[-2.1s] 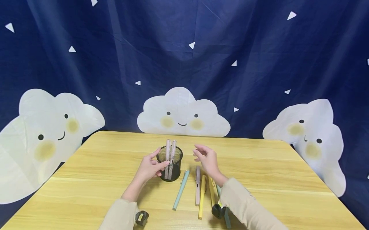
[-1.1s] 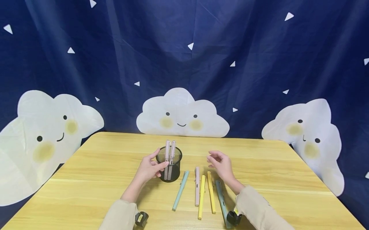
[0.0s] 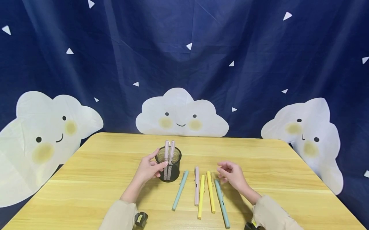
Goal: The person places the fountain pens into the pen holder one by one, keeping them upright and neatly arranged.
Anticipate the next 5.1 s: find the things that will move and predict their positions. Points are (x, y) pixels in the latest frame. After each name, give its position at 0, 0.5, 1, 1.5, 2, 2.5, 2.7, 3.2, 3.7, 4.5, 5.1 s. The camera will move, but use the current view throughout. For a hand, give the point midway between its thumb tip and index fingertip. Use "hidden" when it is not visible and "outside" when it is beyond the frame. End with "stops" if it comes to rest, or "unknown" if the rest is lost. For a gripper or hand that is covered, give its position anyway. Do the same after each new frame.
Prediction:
teal fountain pen: (222, 203) (222, 203) (222, 203) (222, 203) (223, 203) (224, 203) (225, 203) (225, 200) (225, 194) (218, 187) (212, 179)
right hand: (217, 169) (218, 176) (217, 183) (216, 186) (216, 188) (216, 189) (217, 189) (218, 185) (217, 179) (211, 169) (207, 163)

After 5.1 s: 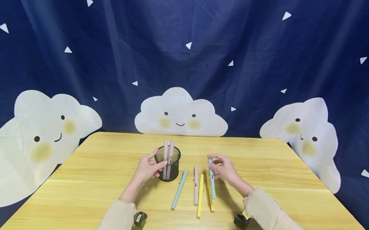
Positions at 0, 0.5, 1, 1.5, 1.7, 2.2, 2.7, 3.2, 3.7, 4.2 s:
teal fountain pen: (212, 178) (207, 170) (202, 164) (198, 155) (196, 153) (193, 147) (189, 146) (185, 145) (181, 149) (177, 154)
right hand: (206, 162) (205, 155) (204, 149) (202, 141) (203, 139) (200, 136) (196, 136) (191, 135) (185, 139) (181, 142)

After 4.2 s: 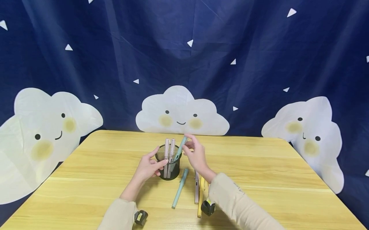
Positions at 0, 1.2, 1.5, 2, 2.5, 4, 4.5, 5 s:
right hand: (182, 141) (181, 144) (185, 147) (192, 152) (196, 157) (212, 170) (210, 172) (207, 174)

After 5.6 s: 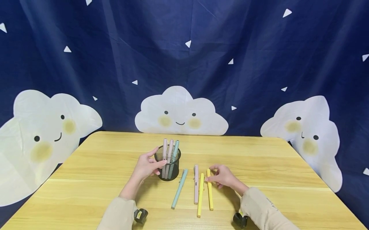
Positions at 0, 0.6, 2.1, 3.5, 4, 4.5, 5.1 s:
yellow fountain pen: (210, 189) (213, 188) (213, 182) (205, 170) (201, 164) (197, 158) (194, 149)
right hand: (206, 175) (207, 174) (208, 167) (202, 154) (201, 148) (201, 143) (199, 136)

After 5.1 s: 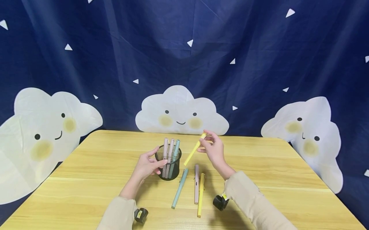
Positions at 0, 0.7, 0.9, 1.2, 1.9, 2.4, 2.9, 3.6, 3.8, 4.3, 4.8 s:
yellow fountain pen: (195, 149) (191, 144) (189, 142) (187, 143) (182, 148) (179, 151) (177, 155) (176, 156) stops
right hand: (200, 136) (198, 132) (197, 130) (194, 132) (186, 136) (182, 139) (180, 140) (179, 140) (178, 141) (180, 144) (188, 148)

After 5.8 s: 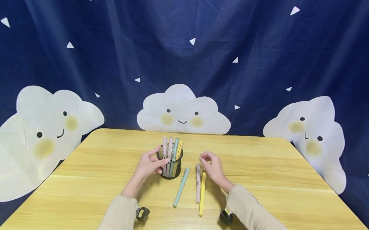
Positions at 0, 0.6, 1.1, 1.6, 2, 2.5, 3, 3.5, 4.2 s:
yellow fountain pen: (202, 194) (202, 194) (202, 194) (202, 194) (202, 194) (203, 194) (204, 194) (206, 190) (207, 183)
right hand: (199, 158) (202, 163) (206, 167) (205, 171) (203, 176) (202, 179) (204, 179) (205, 174) (206, 167)

